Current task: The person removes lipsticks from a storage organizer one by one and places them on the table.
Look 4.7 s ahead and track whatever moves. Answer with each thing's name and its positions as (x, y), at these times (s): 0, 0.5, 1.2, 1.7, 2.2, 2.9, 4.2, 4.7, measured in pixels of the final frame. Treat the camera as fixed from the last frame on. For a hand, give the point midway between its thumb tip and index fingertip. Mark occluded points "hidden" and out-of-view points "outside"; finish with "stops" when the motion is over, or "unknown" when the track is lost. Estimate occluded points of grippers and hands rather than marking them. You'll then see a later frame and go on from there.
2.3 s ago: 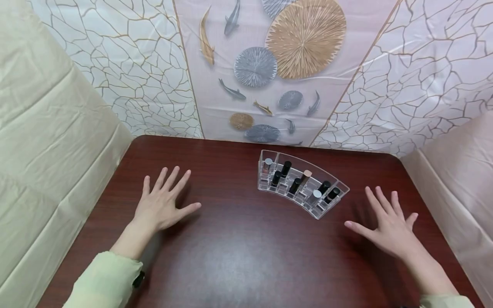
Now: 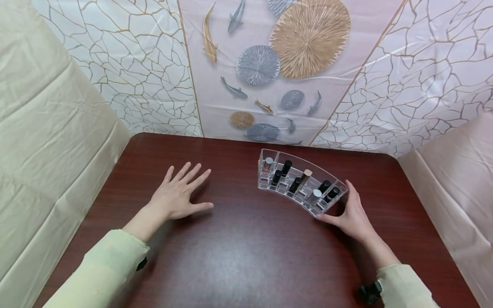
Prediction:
clear acrylic lipstick organizer: (300, 182) (298, 182) (293, 181) (289, 180) (282, 178) (269, 178) (264, 177) (264, 176)
silver-capped lipstick: (268, 165) (266, 166) (261, 167) (256, 168) (249, 169) (236, 173) stops
black lipstick: (287, 168) (284, 167) (279, 168) (274, 168) (268, 167) (255, 169) stops
black lipstick with glossy top: (277, 178) (274, 178) (270, 178) (266, 180) (261, 179) (249, 183) stops
right hand: (336, 197) (334, 196) (328, 193) (325, 190) (319, 186) (307, 182) stops

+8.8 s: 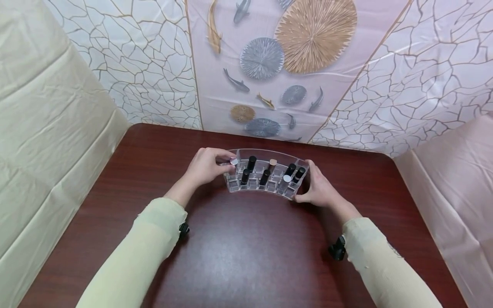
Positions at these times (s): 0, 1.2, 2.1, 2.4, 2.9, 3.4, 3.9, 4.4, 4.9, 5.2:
silver-capped lipstick: (233, 166) (210, 168) (195, 198) (195, 200) stops
left hand: (240, 162) (217, 163) (202, 195) (201, 197) (197, 198) (199, 198) (213, 181) (237, 162) (253, 155) (256, 157)

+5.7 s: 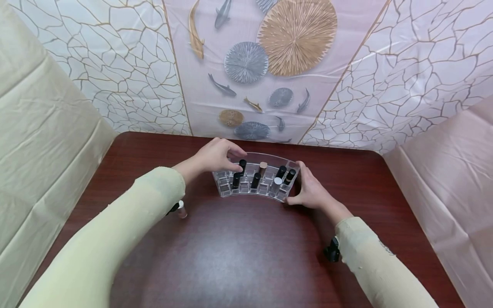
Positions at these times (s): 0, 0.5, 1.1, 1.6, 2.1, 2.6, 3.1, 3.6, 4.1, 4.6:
black lipstick: (242, 168) (242, 168) (242, 166) (237, 159) (229, 160) (221, 175) (214, 192) (212, 201) (207, 207) (204, 208)
left hand: (249, 163) (250, 165) (250, 162) (245, 153) (236, 155) (229, 170) (222, 187) (220, 197) (215, 203) (212, 205)

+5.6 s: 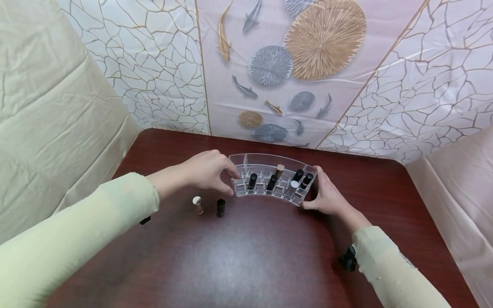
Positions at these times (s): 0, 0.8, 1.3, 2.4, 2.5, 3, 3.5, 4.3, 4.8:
black lipstick with glossy top: (253, 181) (253, 181) (253, 181) (255, 182) (255, 182) (255, 182) (249, 189) (242, 203) (242, 207)
left hand: (242, 186) (251, 175) (256, 177) (261, 183) (261, 182) (261, 181) (255, 187) (248, 202) (249, 206)

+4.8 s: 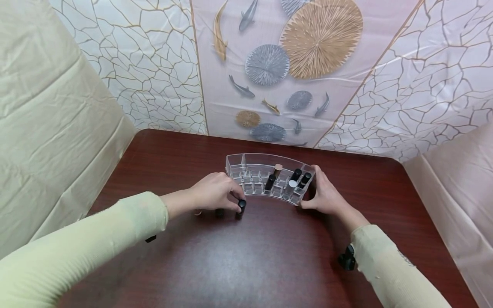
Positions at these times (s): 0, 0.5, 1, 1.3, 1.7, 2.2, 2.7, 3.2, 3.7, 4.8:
left hand: (247, 206) (245, 210) (244, 208) (248, 203) (256, 192) (270, 178) (280, 167) (282, 164) (286, 165) (285, 168)

